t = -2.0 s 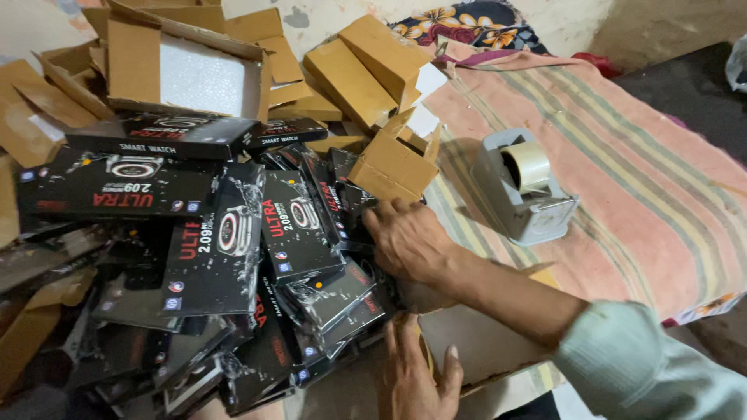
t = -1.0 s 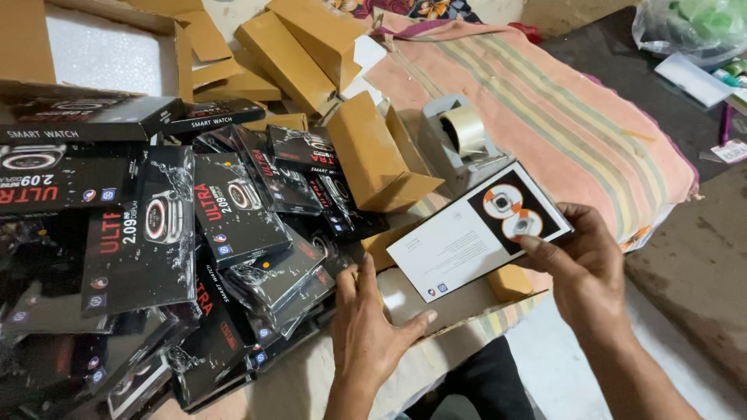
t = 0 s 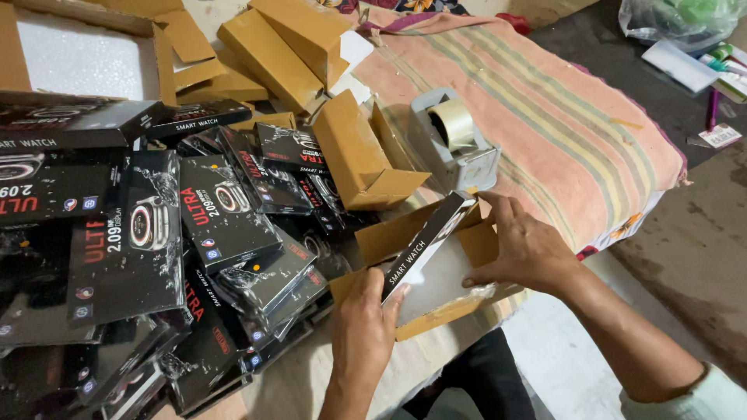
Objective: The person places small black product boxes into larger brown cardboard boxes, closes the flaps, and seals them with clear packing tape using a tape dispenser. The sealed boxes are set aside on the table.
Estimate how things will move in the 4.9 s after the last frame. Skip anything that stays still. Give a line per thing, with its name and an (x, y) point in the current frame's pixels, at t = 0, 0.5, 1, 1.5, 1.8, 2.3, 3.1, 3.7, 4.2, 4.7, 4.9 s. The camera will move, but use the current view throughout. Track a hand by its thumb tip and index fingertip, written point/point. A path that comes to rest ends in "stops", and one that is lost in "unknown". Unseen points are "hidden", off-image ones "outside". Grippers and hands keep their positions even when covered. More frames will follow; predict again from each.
black smart watch box: (427, 245) (473, 265) (466, 273) (442, 272) (441, 270) (424, 285) (419, 295) (421, 297) (421, 292) (427, 277) (421, 265)
brown cardboard box: (423, 271) (437, 286) (436, 284) (433, 282) (425, 283) (421, 279) (431, 289) (434, 283) (439, 284) (431, 275) (423, 263)
left hand: (405, 290)/(384, 285) (411, 317)/(427, 256) (450, 311)/(436, 244) (461, 299)/(460, 275) (449, 299)/(448, 263) (428, 338)/(389, 285) (384, 333)/(357, 282) (368, 299)/(361, 271) (362, 270)/(366, 251) (370, 300)/(370, 264) (409, 324)/(381, 276)
right hand: (470, 283)/(481, 195) (525, 238)/(502, 204) (517, 228)/(507, 198) (483, 246)/(498, 201) (515, 239)/(495, 229) (499, 306)/(487, 300) (507, 301)/(469, 263) (515, 322)/(476, 256) (507, 320)/(485, 298) (494, 225)/(454, 227) (510, 214)/(454, 223)

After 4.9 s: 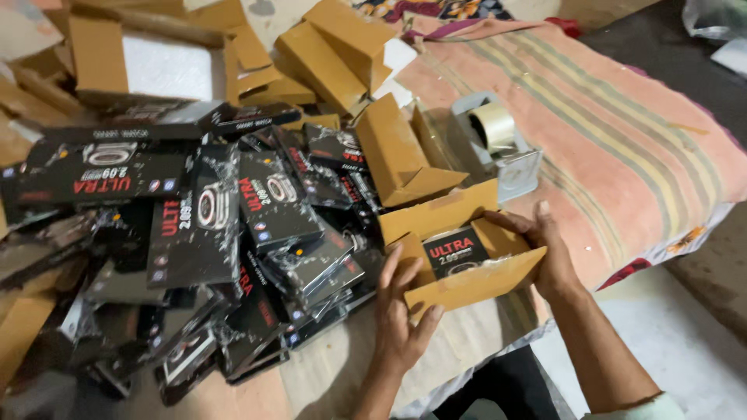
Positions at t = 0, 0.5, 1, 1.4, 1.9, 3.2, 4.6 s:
black smart watch box: (455, 253) (456, 302) (380, 295) (360, 253) (380, 276) (378, 262) hidden
brown cardboard box: (458, 251) (460, 308) (382, 305) (364, 264) (379, 286) (374, 264) (379, 265)
left hand: (441, 305)/(416, 259) (428, 343)/(428, 326) (360, 342)/(340, 322) (341, 288)/(325, 274) (353, 305)/(322, 279) (360, 294)/(336, 289) (438, 267)/(400, 243)
right hand: (547, 207)/(490, 217) (524, 310)/(509, 251) (433, 288)/(423, 246) (411, 237)/(401, 210) (426, 252)/(428, 226) (441, 256)/(432, 247) (459, 223)/(459, 207)

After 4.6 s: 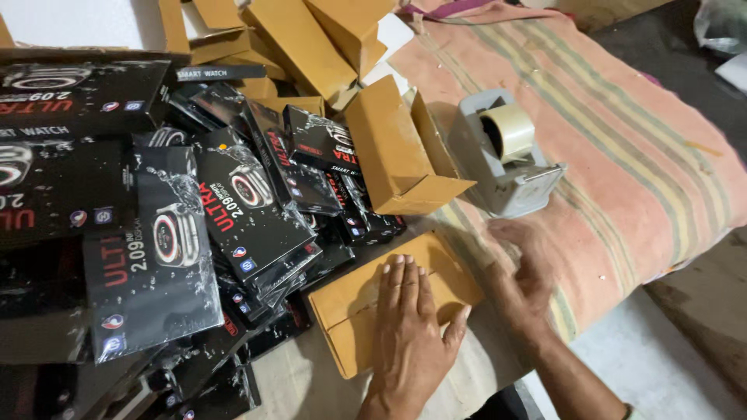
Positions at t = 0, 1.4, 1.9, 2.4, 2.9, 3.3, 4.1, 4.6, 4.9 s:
strip of clear tape: hidden hidden (526, 204) (522, 211) (514, 227) (449, 280) (393, 290) (402, 287) hidden
left hand: (463, 306)/(415, 269) (504, 265)/(521, 199) (513, 262)/(508, 210) (508, 256)/(500, 219) (505, 238)/(488, 208) (417, 321)/(360, 263) (412, 333)/(353, 264) (412, 332)/(369, 272) (408, 344)/(353, 273)
right hand: (490, 254)/(492, 234) (563, 196)/(560, 214) (531, 207)/(536, 223) (534, 218)/(538, 230) (528, 233)/(532, 247) (478, 292)/(499, 298) (403, 296)/(420, 276) (425, 282)/(467, 254) (388, 354)/(385, 271)

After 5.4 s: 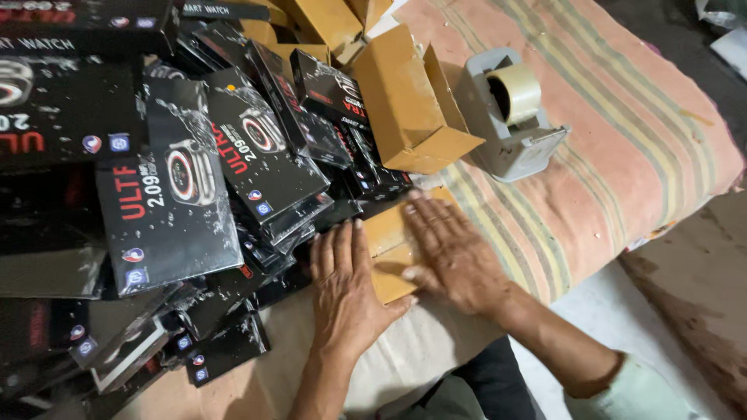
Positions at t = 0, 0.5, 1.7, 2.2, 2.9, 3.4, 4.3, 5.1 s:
brown cardboard box: (403, 245) (400, 248) (405, 285) (414, 298) (427, 283) (422, 292) (413, 277) (460, 325)
left hand: (411, 299)/(353, 222) (417, 298)/(376, 208) (388, 259)/(367, 259) (415, 333)/(400, 287) (406, 307)/(380, 259) (391, 267)/(367, 243) (370, 316)/(314, 269) (406, 298)/(342, 249)
right hand: (401, 273)/(410, 205) (401, 251)/(400, 202) (392, 242)/(405, 232) (410, 312)/(415, 254) (445, 289)/(446, 229) (394, 252)/(408, 231) (462, 296)/(473, 226) (412, 282)/(375, 240)

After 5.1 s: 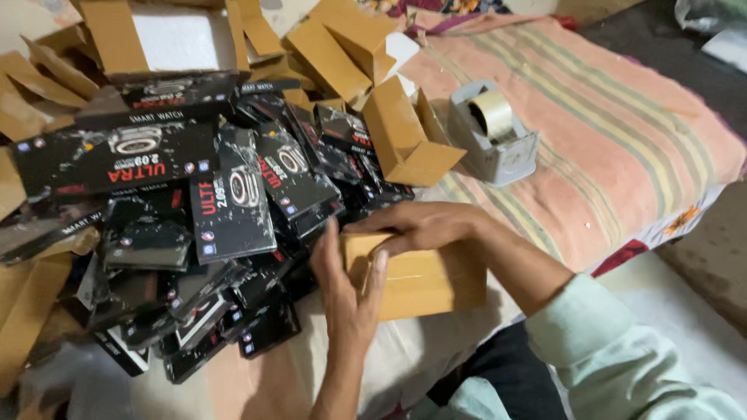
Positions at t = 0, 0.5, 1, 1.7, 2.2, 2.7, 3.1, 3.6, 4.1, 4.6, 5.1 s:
brown cardboard box: (414, 274) (409, 262) (406, 254) (402, 251) stops
left hand: (379, 263)/(330, 230) (376, 242)/(357, 233) (394, 235)/(371, 232) (391, 235)/(364, 224) (389, 235)/(361, 224) (385, 233)/(359, 221) (373, 241)/(359, 223) (374, 237)/(358, 224) stops
right hand: (383, 251)/(358, 226) (419, 231)/(452, 204) (422, 230)/(433, 204) (406, 225)/(422, 200) (402, 220)/(417, 198) (392, 226)/(416, 199) (415, 215)/(416, 194) (403, 217)/(411, 195) (405, 215)/(413, 195) (392, 226)/(415, 198) (397, 220)/(412, 195)

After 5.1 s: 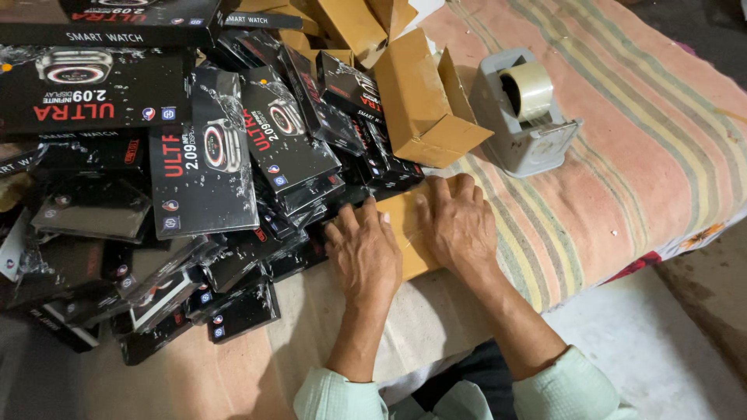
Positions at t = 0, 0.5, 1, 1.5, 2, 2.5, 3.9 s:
left hand: (387, 215)/(369, 201) (385, 214)/(367, 199) (385, 215)/(368, 198) (400, 219)/(368, 195) (388, 221)/(366, 193) (402, 218)/(386, 189) (377, 215)/(365, 204)
right hand: (413, 202)/(433, 174) (417, 197)/(433, 176) (421, 198)/(434, 177) (423, 199)/(440, 178) (441, 196)/(457, 167) (407, 211)/(414, 174) (436, 196)/(470, 163)

